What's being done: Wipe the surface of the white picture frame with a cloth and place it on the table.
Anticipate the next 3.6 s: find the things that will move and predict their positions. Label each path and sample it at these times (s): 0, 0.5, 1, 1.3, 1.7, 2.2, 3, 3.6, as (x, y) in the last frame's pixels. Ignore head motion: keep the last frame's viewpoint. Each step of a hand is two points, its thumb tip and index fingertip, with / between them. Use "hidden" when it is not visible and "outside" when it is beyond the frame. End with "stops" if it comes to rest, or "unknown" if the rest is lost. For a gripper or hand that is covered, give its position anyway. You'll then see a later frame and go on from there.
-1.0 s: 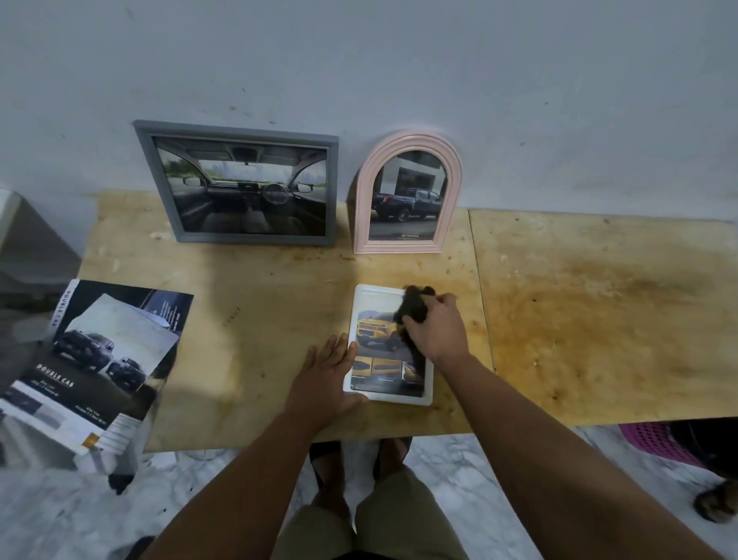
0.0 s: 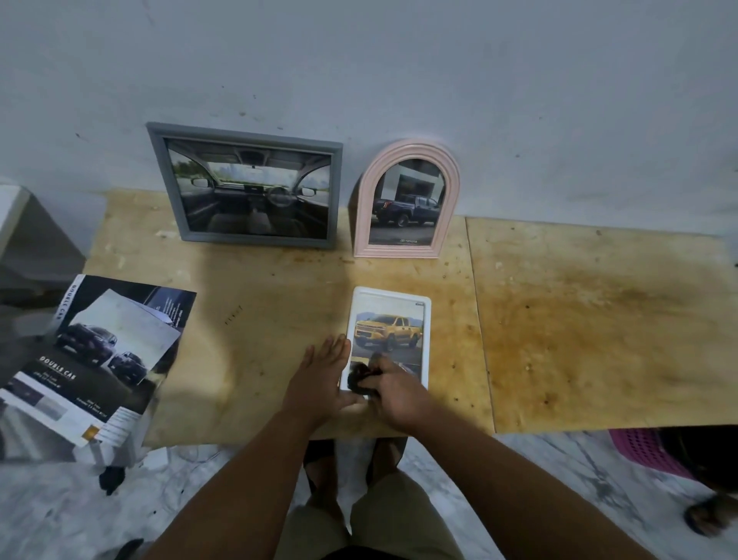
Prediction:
white picture frame: (387, 343) (387, 343) (387, 343) (387, 343) (388, 346) (394, 347) (476, 289) (522, 212)
black and red cloth: (363, 378) (394, 314) (381, 382) (461, 361) (492, 355) stops
left hand: (365, 394)/(347, 338) (361, 394)/(345, 336) (366, 395)/(346, 334) (371, 387)/(346, 335) (373, 365)/(358, 352) (384, 353)/(375, 346) (476, 293)/(457, 280) (547, 229)/(519, 208)
right hand: (367, 394)/(355, 383) (401, 324)/(395, 308) (398, 394)/(390, 380) (467, 365)/(470, 354) (503, 361)/(519, 338) (424, 362)/(419, 363) (520, 299)/(516, 297) (546, 224)/(558, 216)

